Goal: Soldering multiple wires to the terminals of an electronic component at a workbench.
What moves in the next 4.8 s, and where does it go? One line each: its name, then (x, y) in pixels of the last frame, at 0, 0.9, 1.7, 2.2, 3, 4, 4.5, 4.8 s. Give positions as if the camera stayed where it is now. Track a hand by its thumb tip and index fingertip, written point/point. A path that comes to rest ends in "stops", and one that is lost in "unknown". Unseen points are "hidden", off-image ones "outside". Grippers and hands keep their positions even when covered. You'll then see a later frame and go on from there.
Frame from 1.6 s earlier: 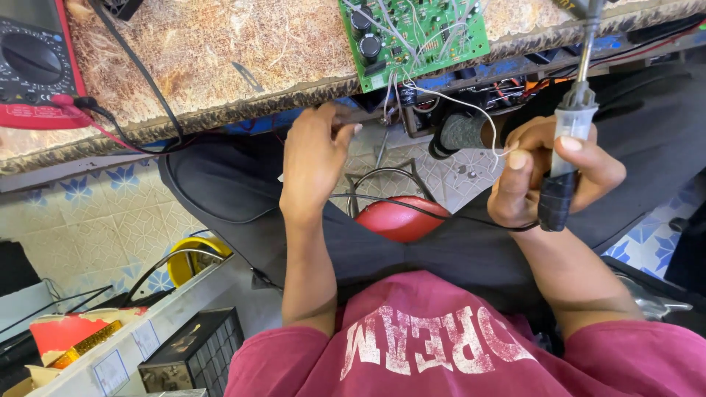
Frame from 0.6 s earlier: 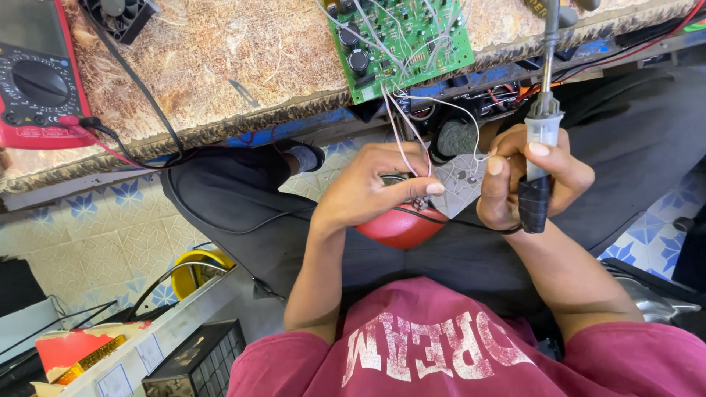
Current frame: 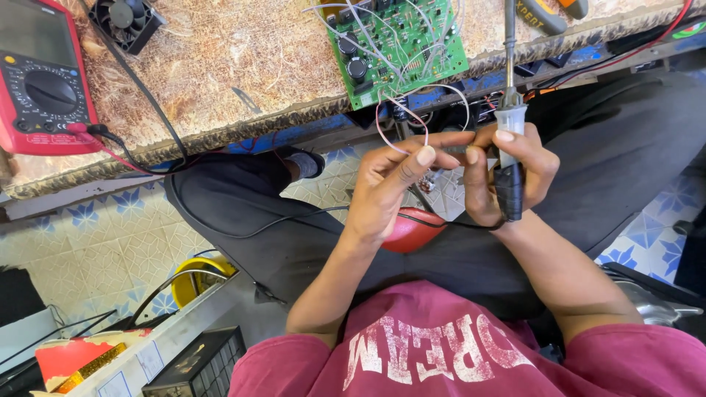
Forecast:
soldering iron with taped handle: (510, 105) (489, 117) (516, 131) (450, 165) (512, 127) (507, 134) (506, 142) (493, 140)
small metal potentiometer with attached wires: (427, 180) (416, 177) (410, 182) (409, 179) (454, 160) (449, 158) (450, 154) (444, 152)
thin white wire: (455, 90) (443, 86) (417, 102) (414, 106) (436, 96) stops
left hand: (433, 150)/(456, 160) (428, 142)/(451, 137) (418, 144)/(447, 138) (408, 142)/(437, 134) (463, 184)/(465, 125) (454, 172)/(462, 127) (449, 167)/(460, 126) (448, 166)/(455, 127)
right hand: (477, 143)/(499, 132) (453, 142)/(469, 146) (454, 169)/(490, 163) (409, 191)/(430, 195) (457, 177)/(496, 159) (440, 168)/(483, 172) (448, 161)/(482, 176) (444, 154)/(472, 175)

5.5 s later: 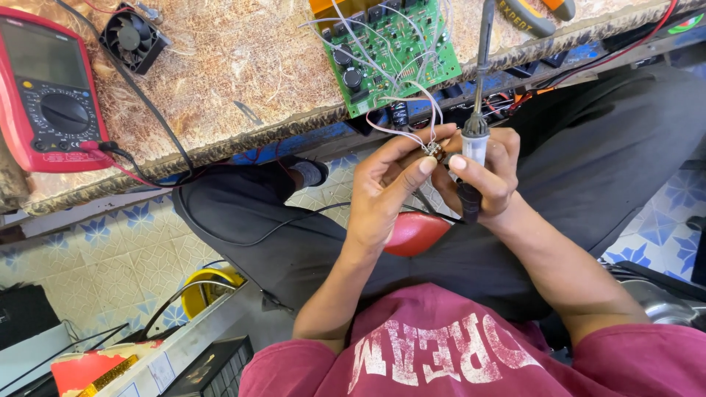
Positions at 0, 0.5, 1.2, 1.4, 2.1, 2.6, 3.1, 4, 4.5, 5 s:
soldering iron with taped handle: (475, 128) (472, 127) (488, 110) (493, 105) (507, 96) (505, 93) (488, 125) (484, 105) (493, 119) (479, 116)
thin white wire: (430, 96) (434, 94) (432, 95) (436, 97) (439, 100) (440, 100) (429, 113) (428, 112) (427, 107) (433, 102)
left hand: (437, 162)/(439, 127) (434, 158)/(436, 130) (435, 159)/(441, 132) (436, 160)/(445, 135) (417, 150)/(403, 123) (414, 156)/(444, 181) (434, 154)/(447, 138) (447, 155)/(449, 146) (437, 149)/(442, 138) (441, 153)/(443, 144)
right hand: (431, 154)/(456, 161) (428, 158)/(451, 160) (444, 141)/(466, 143) (450, 136)/(471, 136) (461, 134)/(487, 128) (461, 131)/(486, 123) (447, 171)/(475, 162) (461, 156)/(478, 141) (451, 159)/(476, 156) (446, 150)/(462, 152)

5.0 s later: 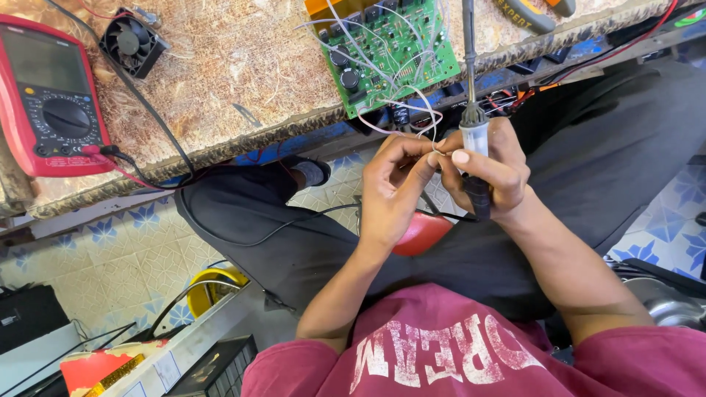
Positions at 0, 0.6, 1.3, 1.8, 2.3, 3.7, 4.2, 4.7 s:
soldering iron with taped handle: (473, 117) (486, 123) (506, 125) (494, 118) (465, 129) (467, 123) (455, 110) (467, 112)
thin white wire: (427, 104) (427, 107) (433, 114) (428, 114) (410, 115) (388, 110) stops
left hand: (436, 154)/(438, 145) (440, 152)/(441, 149) (441, 151)/(430, 131) (440, 149)/(452, 152) (425, 147)/(435, 149) (412, 146)/(418, 141) (408, 145)/(411, 140) (411, 149)/(412, 145)
right hand: (441, 152)/(457, 154) (448, 152)/(460, 161) (463, 139)/(477, 157) (461, 137)/(470, 153) (438, 153)/(446, 162) (423, 152)/(443, 155) (421, 148)/(436, 143) (426, 154)/(447, 147)

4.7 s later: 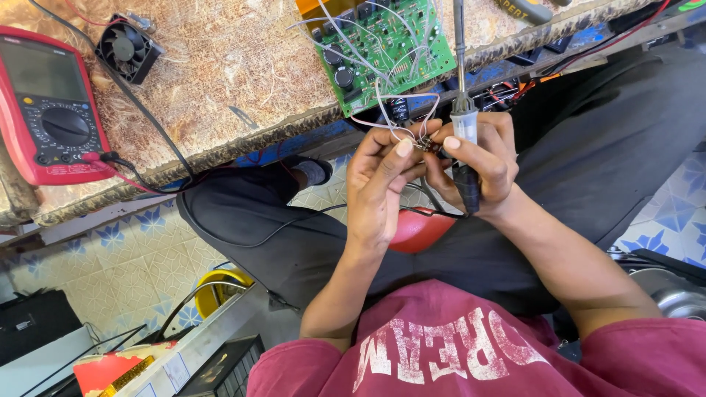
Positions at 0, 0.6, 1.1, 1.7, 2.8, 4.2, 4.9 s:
soldering iron with taped handle: (463, 106) (465, 108) (464, 104) (467, 97) (462, 80) (493, 103) (542, 146)
small metal potentiometer with attached wires: (426, 143) (426, 144) (425, 143) (429, 139) (422, 135) (416, 133) (412, 134)
left hand: (408, 146)/(409, 141) (409, 141)/(406, 138) (406, 143)/(401, 139) (408, 141)/(405, 136) (402, 132)/(400, 140) (396, 132)/(394, 139) (398, 139)/(393, 140)
right hand: (424, 150)/(444, 142) (426, 149)/(447, 144) (421, 149)/(445, 140) (421, 144)/(446, 133) (476, 148)/(467, 106) (481, 146)/(497, 133) (573, 188)/(589, 147)

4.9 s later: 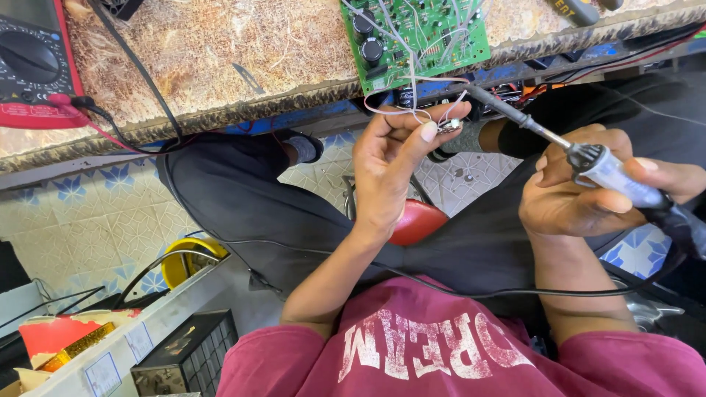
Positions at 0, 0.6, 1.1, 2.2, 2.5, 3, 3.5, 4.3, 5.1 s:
soldering iron with taped handle: (585, 158) (545, 191) (537, 193) (522, 196) (518, 194) (516, 194) (511, 196) (495, 207) (496, 208)
small metal potentiometer with attached wires: (448, 126) (444, 125) (443, 126) (437, 122) (436, 122) stops
thin white wire: (414, 88) (411, 86) (412, 89) (399, 89) stops
left hand: (432, 129)/(425, 130) (428, 127)/(421, 130) (427, 129)/(422, 130) (415, 130)/(416, 128) (414, 130)/(415, 128) stops
right hand: (615, 207)/(633, 166) (603, 231)/(603, 204) (584, 234)/(594, 212) (554, 238)/(581, 213) (556, 240)/(577, 213) (551, 242)/(573, 215) (534, 242)/(556, 220) (513, 253)/(523, 239) (516, 256)/(532, 240)

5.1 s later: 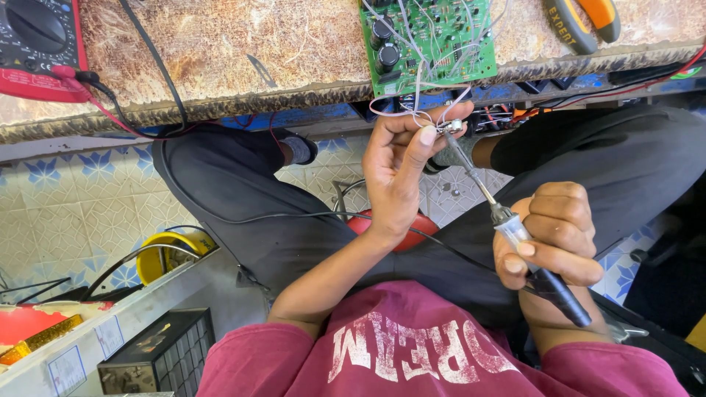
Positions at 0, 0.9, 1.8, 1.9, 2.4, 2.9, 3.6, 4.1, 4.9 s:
right hand: (520, 262)/(535, 248) (522, 259)/(533, 243) (529, 258)/(545, 244) (526, 257)/(539, 245) (523, 256)/(536, 244) (536, 258)/(556, 244) (536, 255)/(555, 242) (529, 253)/(547, 240) (522, 254)/(532, 241)

